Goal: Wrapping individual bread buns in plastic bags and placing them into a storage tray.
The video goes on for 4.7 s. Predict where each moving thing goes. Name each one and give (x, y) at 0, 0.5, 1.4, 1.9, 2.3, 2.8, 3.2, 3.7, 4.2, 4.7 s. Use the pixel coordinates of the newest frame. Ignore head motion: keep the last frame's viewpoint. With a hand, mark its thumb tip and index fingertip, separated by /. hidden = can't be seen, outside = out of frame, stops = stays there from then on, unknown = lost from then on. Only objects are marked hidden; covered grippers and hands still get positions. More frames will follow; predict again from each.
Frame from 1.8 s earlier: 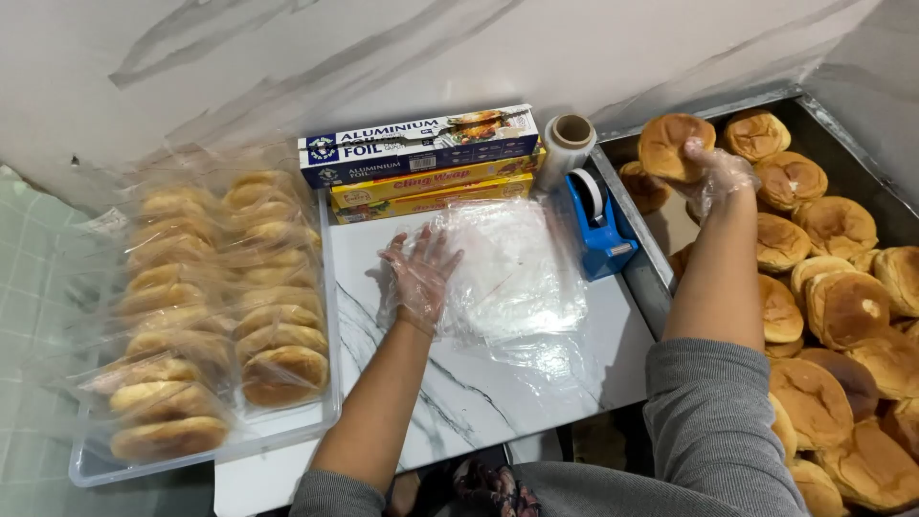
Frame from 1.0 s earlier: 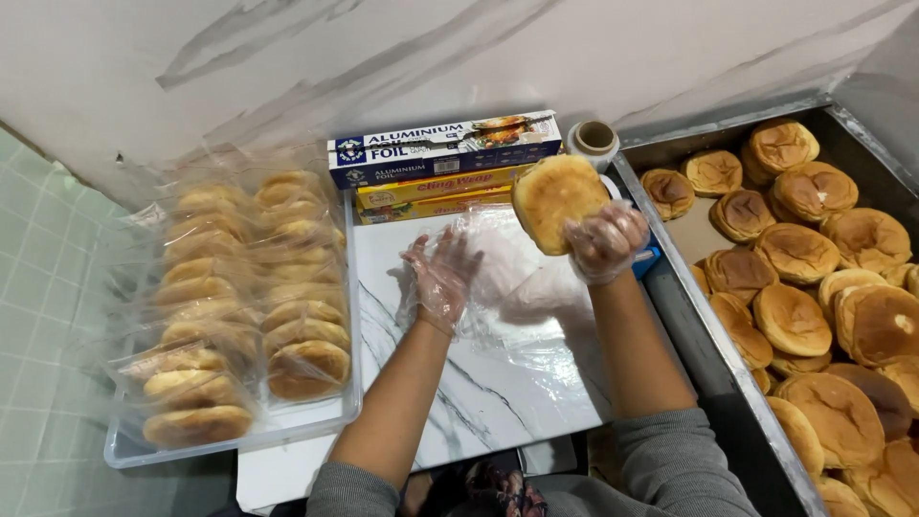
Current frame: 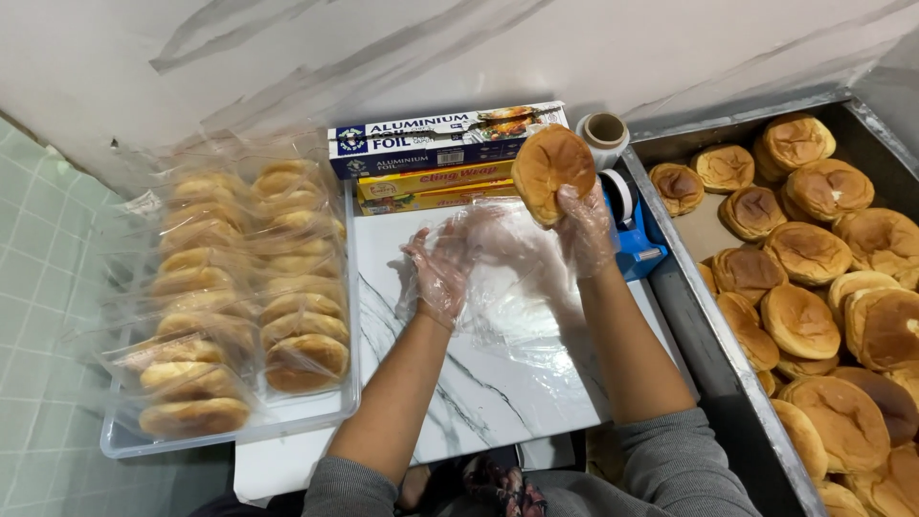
round golden bread bun: (553, 174) (541, 176) (511, 243) (513, 220) (506, 199) (551, 217) (557, 226) (525, 238) (517, 211) (496, 204)
clear plastic bag: hidden hidden hidden hidden hidden (452, 252) (426, 257) (432, 253) (469, 214) (478, 204)
left hand: (401, 245)/(425, 228) (400, 247)/(422, 230) (402, 251)/(427, 229) (400, 250)/(424, 231) (399, 245)/(424, 228) (384, 255)/(405, 233) (370, 262)/(384, 240) (369, 269)/(367, 241) (431, 250)/(395, 239) (473, 251)/(428, 211)
right hand: (561, 178)/(570, 164) (531, 203)/(564, 178) (536, 252)/(543, 246) (517, 228)/(534, 209) (528, 208)/(538, 194) (566, 187)/(556, 179) (557, 221)/(561, 182) (535, 216)/(549, 213) (527, 213)/(525, 196) (506, 201)/(499, 186)

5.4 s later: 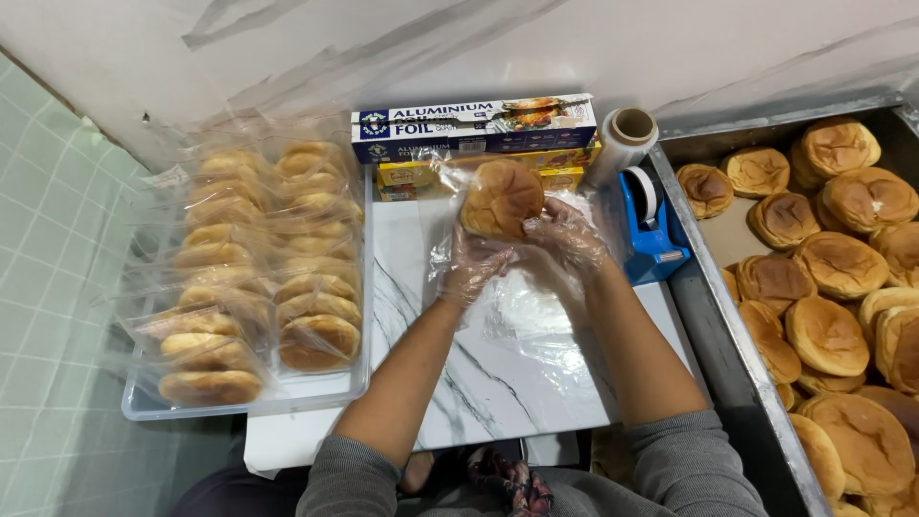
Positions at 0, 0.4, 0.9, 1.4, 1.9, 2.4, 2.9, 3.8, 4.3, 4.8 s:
round golden bread bun: (503, 198) (490, 216) (496, 213) (485, 215) (490, 220) (511, 188) (498, 194) (489, 200) (490, 206) (518, 212)
clear plastic bag: (495, 198) (488, 215) (492, 210) (485, 212) (491, 216) (509, 188) (498, 192) (492, 200) (491, 206) (504, 210)
left hand: (520, 253)/(467, 208) (515, 249)/(481, 222) (517, 248)/(475, 192) (503, 259)/(480, 210) (490, 252)/(458, 202) (488, 240)/(448, 191) (504, 243)/(481, 217) (485, 233)/(466, 212) (454, 227)/(454, 220) (430, 216)/(446, 203)
right hand: (527, 224)/(525, 197) (519, 237)/(513, 209) (529, 219)/(521, 206) (524, 239)/(516, 204) (528, 231)/(521, 203) (529, 213)/(534, 185) (519, 217)/(524, 194) (503, 222)/(514, 197) (504, 226)/(507, 205) (542, 209)/(553, 177)

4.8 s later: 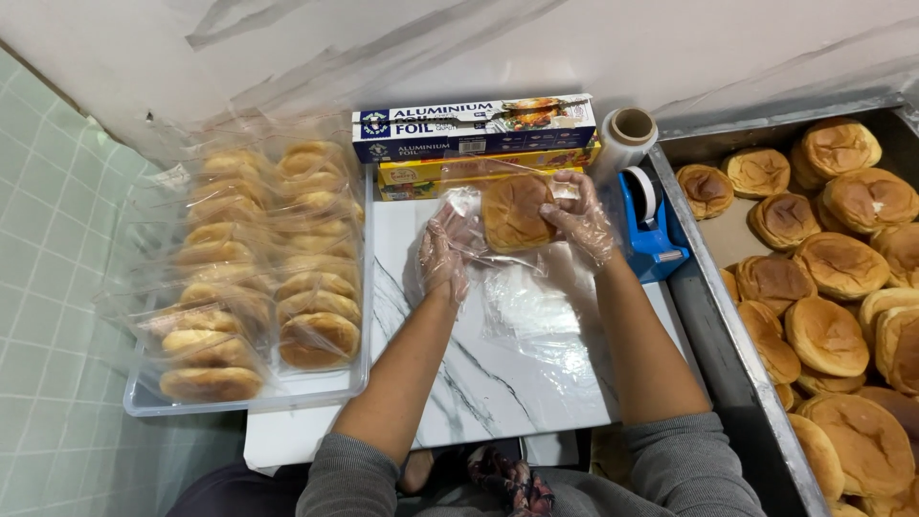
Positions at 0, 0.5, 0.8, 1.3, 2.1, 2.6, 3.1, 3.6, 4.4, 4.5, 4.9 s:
round golden bread bun: (518, 213) (504, 207) (503, 220) (518, 220) (541, 212) (498, 205) (508, 196) (482, 207) (484, 212) (484, 210) (488, 205)
clear plastic bag: (505, 211) (503, 205) (502, 213) (508, 208) (518, 209) (498, 198) (499, 193) (482, 207) (484, 212) (484, 210) (488, 205)
left hand: (432, 217)/(448, 204) (442, 214)/(454, 193) (447, 215)/(461, 195) (431, 216)/(451, 190) (439, 218)/(453, 192) (505, 251)/(455, 195) (517, 265)/(470, 207) (523, 273)/(504, 225) (522, 261)/(513, 243) (525, 253)/(512, 232) (489, 235)/(433, 187)
right hand: (543, 210)/(554, 178) (540, 228)/(541, 171) (521, 230)/(526, 188) (531, 224)/(537, 192) (558, 196)/(560, 197) (519, 210)/(519, 190) (525, 217)/(529, 190) (507, 234)/(505, 201) (509, 226)/(515, 183) stops

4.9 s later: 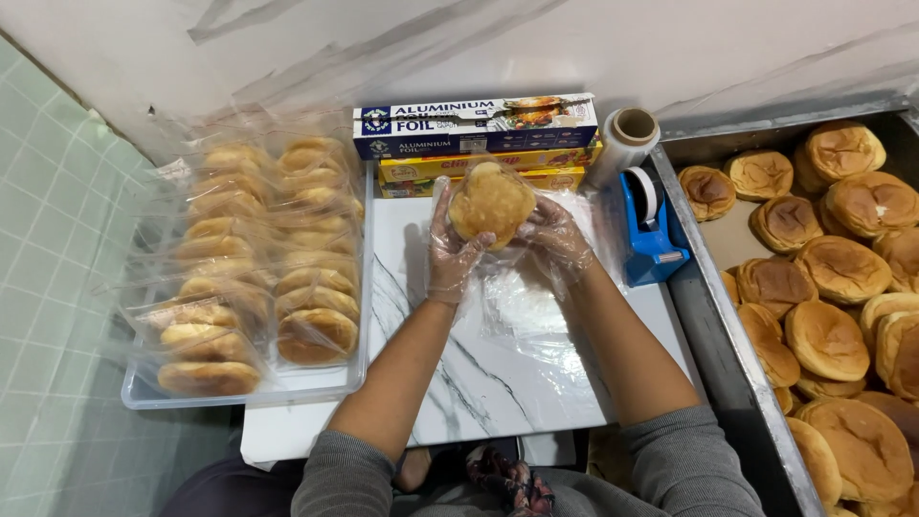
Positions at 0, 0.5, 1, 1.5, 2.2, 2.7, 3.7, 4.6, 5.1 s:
round golden bread bun: (491, 204) (481, 207) (465, 207) (511, 234) (516, 225) (519, 225) (524, 226) stops
clear plastic bag: (491, 204) (484, 207) (474, 208) (511, 230) (513, 214) (515, 214) (518, 213) stops
left hand: (491, 234)/(437, 185) (495, 242)/(468, 213) (457, 209)/(448, 202) (476, 220)/(492, 211) (505, 243)/(489, 221) (502, 228)/(495, 217) (473, 217)/(489, 213) (478, 217)/(490, 216) (488, 238)/(486, 209)
right hand: (515, 226)/(518, 184) (516, 226)/(517, 219) (577, 184)/(578, 174) (519, 240)/(518, 215) (527, 211)/(533, 195) (557, 190)/(560, 195) (568, 190)/(568, 197) (570, 188)/(568, 193) (583, 188)/(579, 191)

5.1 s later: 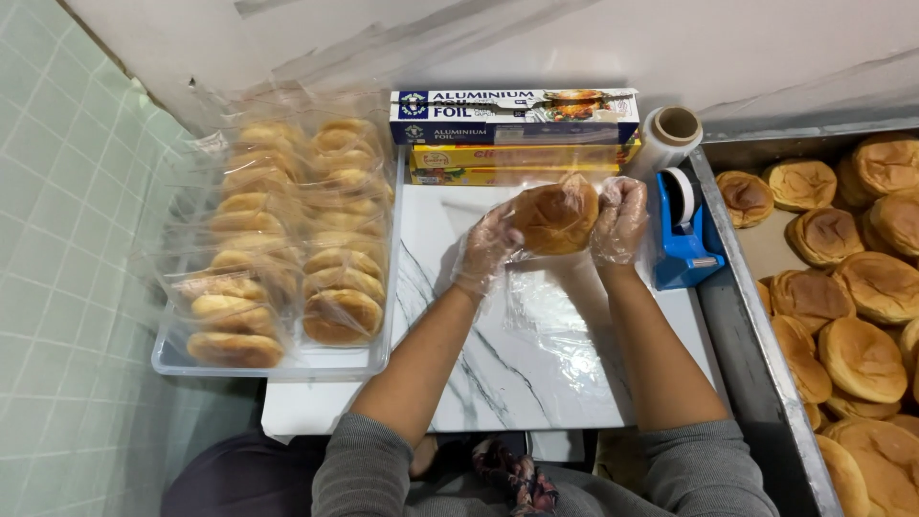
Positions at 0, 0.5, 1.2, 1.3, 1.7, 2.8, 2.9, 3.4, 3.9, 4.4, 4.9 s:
round golden bread bun: (553, 217) (571, 214) (582, 233) (583, 208) (419, 228) (318, 333) (316, 337) (323, 349) stops
clear plastic bag: (550, 205) (571, 200) (585, 217) (587, 190) (425, 209) (319, 326) (317, 330) (324, 342) stops
left hand: (514, 233)/(514, 203) (544, 248)/(530, 209) (534, 248)/(538, 230) (536, 248)/(542, 239) (537, 298)/(538, 295) (138, 350)/(142, 336) (135, 348)/(143, 334) (141, 351)/(152, 340) (320, 375)/(177, 318) (326, 361)/(195, 302) (211, 354)/(200, 350)
right hand: (615, 188)/(612, 191) (634, 190)/(631, 190) (597, 242)/(595, 210) (600, 221)/(597, 186) (433, 237)/(424, 199) (319, 362)/(321, 321) (317, 364)/(313, 324) (333, 345)/(332, 313) (459, 248)/(465, 226) (576, 219)/(588, 204) (484, 294)/(465, 291)

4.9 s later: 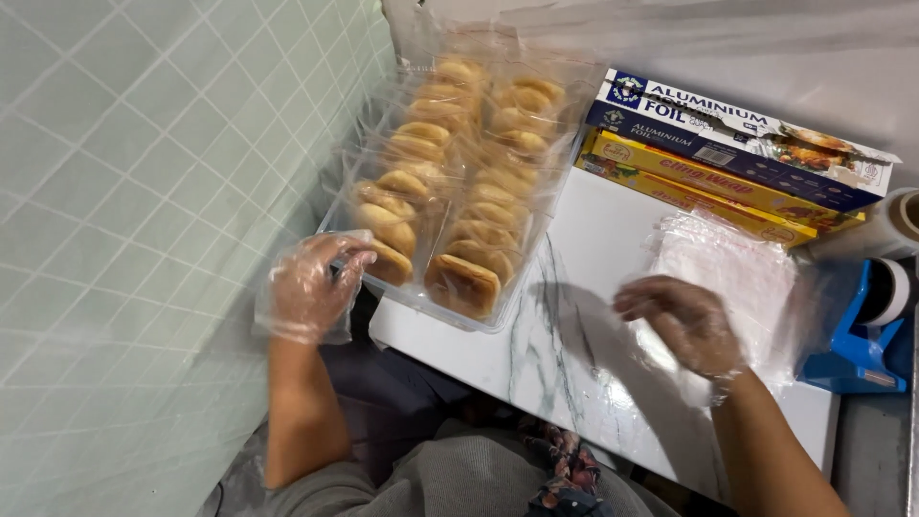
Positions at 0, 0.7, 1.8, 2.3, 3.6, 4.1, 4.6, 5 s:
round golden bread bun: (462, 284) (463, 274) (484, 279) (480, 277) (475, 253) (476, 264) stops
clear plastic bag: (464, 280) (465, 270) (486, 275) (482, 273) (477, 250) (478, 260) stops
left hand: (382, 254)/(375, 247) (366, 295)/(387, 280) (396, 317)/(416, 299) (412, 306)/(406, 297) (403, 294)/(391, 278) (382, 314)/(385, 291) (361, 291)/(357, 286) (358, 286)/(354, 278)
right hand: (642, 306)/(624, 295) (455, 326)/(447, 297) (478, 332)/(466, 320) (469, 316)/(454, 304) (439, 343)/(449, 276) (460, 338)/(463, 291) (483, 336)/(482, 328) (483, 336)/(474, 330)

